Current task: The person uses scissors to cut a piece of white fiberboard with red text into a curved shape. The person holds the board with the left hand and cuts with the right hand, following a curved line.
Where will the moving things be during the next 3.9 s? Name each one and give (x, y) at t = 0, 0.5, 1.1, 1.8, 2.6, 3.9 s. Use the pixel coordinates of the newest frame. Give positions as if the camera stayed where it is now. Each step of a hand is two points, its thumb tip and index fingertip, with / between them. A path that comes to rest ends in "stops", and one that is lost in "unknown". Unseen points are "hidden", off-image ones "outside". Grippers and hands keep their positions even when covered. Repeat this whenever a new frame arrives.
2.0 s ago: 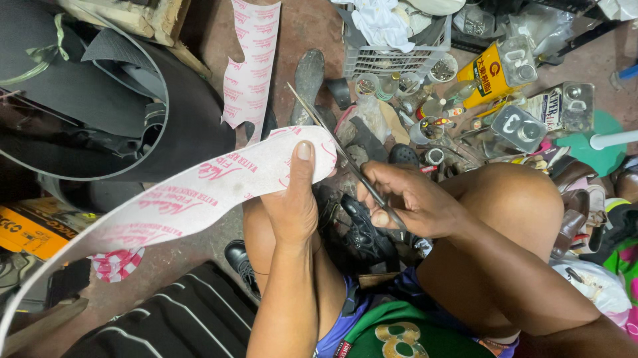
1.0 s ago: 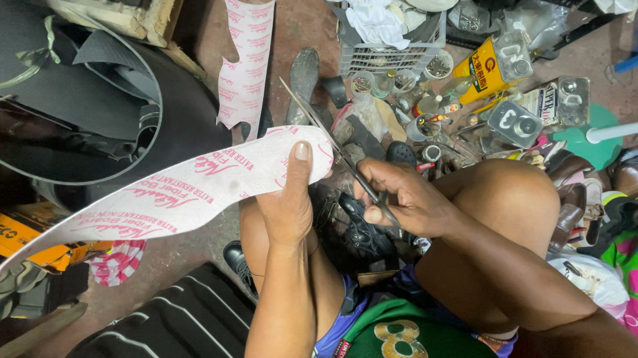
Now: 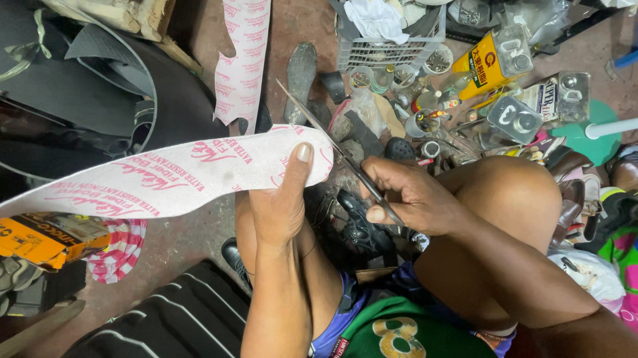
white insole-shaped fiberboard with red text: (175, 179) (179, 160) (182, 149) (200, 140) (189, 124) (206, 116)
large dark metal scissors: (344, 157) (346, 158) (353, 165) (365, 177) (365, 174) (352, 173)
left hand: (303, 152)/(297, 135) (307, 152)/(305, 138) (311, 158)/(309, 144) (326, 166)/(324, 154) (334, 173)/(331, 155) (316, 167)/(316, 157)
right hand: (365, 218)/(372, 198) (368, 217)/(372, 196) (377, 221)/(382, 199) (384, 228)/(389, 209) (387, 224)/(391, 209) (377, 221)/(381, 207)

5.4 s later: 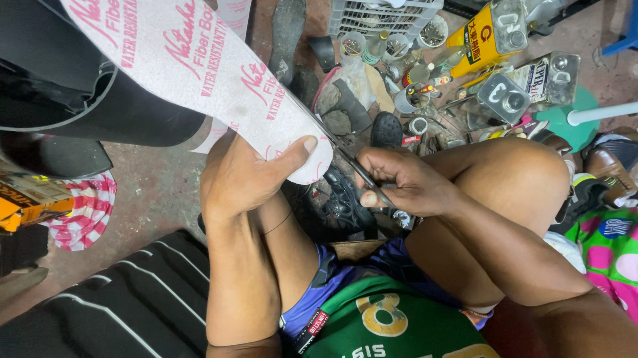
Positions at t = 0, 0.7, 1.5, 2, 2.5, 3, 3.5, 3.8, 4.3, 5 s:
white insole-shaped fiberboard with red text: (199, 65) (241, 61) (152, 122) (149, 149) (152, 141) (258, 47) (263, 54) (268, 53) (259, 38) (208, 43)
large dark metal scissors: (342, 152) (348, 144) (339, 129) (337, 129) (344, 115) (391, 82) (380, 81) (381, 85) (378, 91) (351, 135)
left hand: (310, 145)/(307, 130) (329, 161)/(331, 144) (280, 90)/(291, 84) (274, 92)/(279, 76) (283, 96)/(287, 81) (359, 132)/(359, 132) (328, 98)/(331, 100) (330, 102)/(333, 98) (327, 97)/(328, 100) (283, 88)/(282, 81)
right hand: (360, 202)/(366, 189) (361, 192)/(364, 180) (354, 187)/(349, 174) (357, 185)/(348, 180) (368, 176)/(352, 172) (372, 137)/(376, 129) (365, 140)/(370, 135) (364, 137)/(369, 133) (361, 139)/(366, 131) (364, 185)/(370, 176)

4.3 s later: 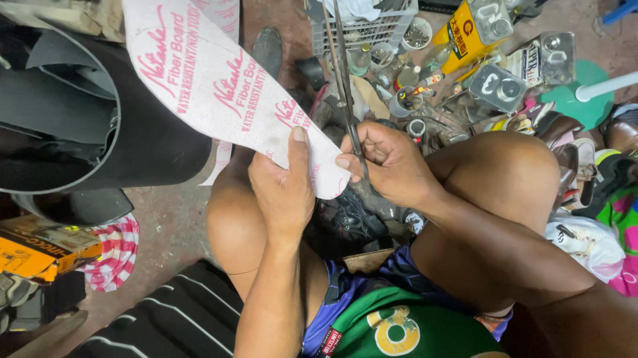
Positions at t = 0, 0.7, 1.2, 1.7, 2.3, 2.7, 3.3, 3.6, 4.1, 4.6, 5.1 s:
white insole-shaped fiberboard with red text: (229, 92) (183, 107) (178, 109) (182, 109) (185, 108) (197, 106) (202, 108) (204, 107) (213, 107) (218, 105) (218, 100)
large dark metal scissors: (349, 114) (333, 159) (326, 170) (326, 168) (326, 167) (327, 168) (328, 167) (329, 165) (331, 163) (334, 160) (336, 159)
left hand: (298, 132)/(302, 133) (255, 132)/(256, 124) (248, 134)/(248, 126) (249, 136)/(249, 130) (251, 137)/(254, 132) (260, 139)/(261, 132) (260, 138)/(268, 130) (265, 136)/(270, 129) (269, 137)/(278, 132) (277, 138)/(284, 135) (276, 135)/(286, 129)
right hand: (341, 161)/(345, 153) (353, 204)/(358, 194) (352, 213)/(357, 202) (355, 211)/(356, 199) (350, 210)/(358, 199) (350, 209)/(355, 199) (350, 210)/(355, 200) (349, 209)/(355, 198) (347, 205)/(353, 195) (351, 202)/(353, 191) (351, 198)/(358, 191)

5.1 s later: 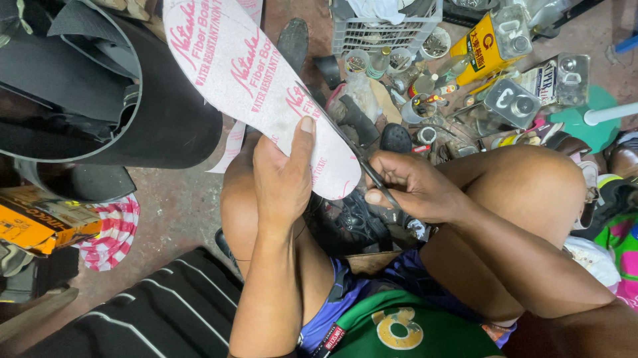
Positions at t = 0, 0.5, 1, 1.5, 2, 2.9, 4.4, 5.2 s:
white insole-shaped fiberboard with red text: (252, 82) (266, 75) (258, 71) (243, 79) (219, 87) (233, 80) (227, 83) (239, 73)
large dark metal scissors: (357, 156) (363, 128) (363, 127) (355, 124) (348, 119) (350, 117) (349, 151) (355, 150)
left hand: (306, 123)/(315, 119) (299, 108)/(317, 102) (293, 99)/(309, 92) (276, 105)/(296, 94) (259, 109)/(269, 91) (266, 99)/(286, 90) (285, 117)/(302, 120) (296, 115)/(312, 118)
right hand: (368, 197)/(374, 191) (380, 180)/(383, 171) (373, 165)/(377, 162) (368, 167)/(370, 162) (358, 153)/(365, 144) (360, 154)/(364, 145) (360, 192)/(366, 185) (364, 192)/(374, 184)

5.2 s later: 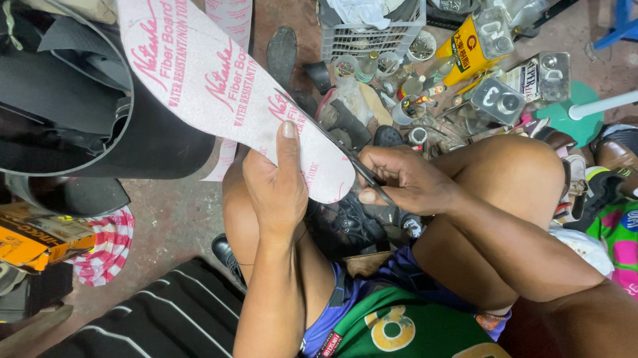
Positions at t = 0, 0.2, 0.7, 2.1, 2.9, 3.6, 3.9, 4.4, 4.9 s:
white insole-shaped fiberboard with red text: (227, 89) (230, 89) (219, 78) (246, 58) (298, 60) (347, 77) (352, 78) (354, 76) (357, 80)
large dark metal scissors: (349, 156) (350, 156) (345, 146) (324, 104) (369, 151) (394, 173) (400, 170) stops
left hand: (286, 127)/(303, 128) (287, 125)/(304, 124) (271, 112)/(281, 121) (276, 84)/(286, 76) (330, 109)/(334, 104) (377, 131)/(380, 131) (380, 132)/(385, 131) (383, 129)/(385, 130) (382, 132)/(388, 135)
right hand: (360, 198)/(371, 189) (360, 199)/(372, 189) (354, 191)/(376, 178) (334, 156)/(362, 146) (374, 192)/(382, 196) (392, 210)/(403, 205) (399, 210)/(407, 204) (396, 212)/(404, 206) (397, 209)/(410, 204)

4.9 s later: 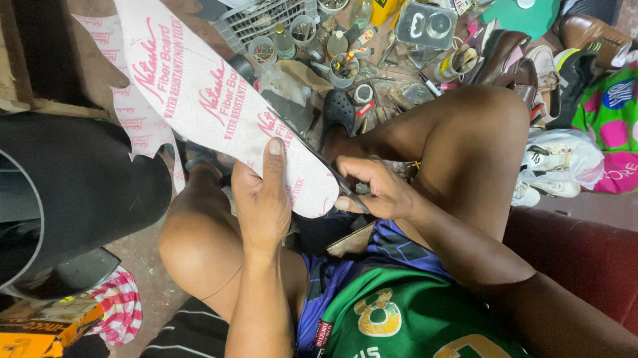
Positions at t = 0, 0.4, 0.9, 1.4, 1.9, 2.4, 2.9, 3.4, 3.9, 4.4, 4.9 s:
white insole-shaped fiberboard with red text: (219, 104) (217, 109) (221, 111) (226, 112) (225, 113) (233, 110) (238, 106) (232, 124) (230, 131) (230, 129) (241, 134)
large dark metal scissors: (324, 164) (323, 164) (329, 168) (336, 170) (338, 170) (345, 175) (353, 185) (354, 186) (351, 189) (350, 186) (356, 187)
left hand: (274, 144)/(286, 140) (272, 143)/(283, 139) (273, 144)/(286, 138) (281, 144)/(295, 145) (280, 143)/(293, 142) (286, 142)/(293, 139) (292, 145)/(306, 148) (266, 140)/(274, 133) (265, 146)/(274, 138) (265, 145)/(273, 138) (274, 148)/(284, 142)

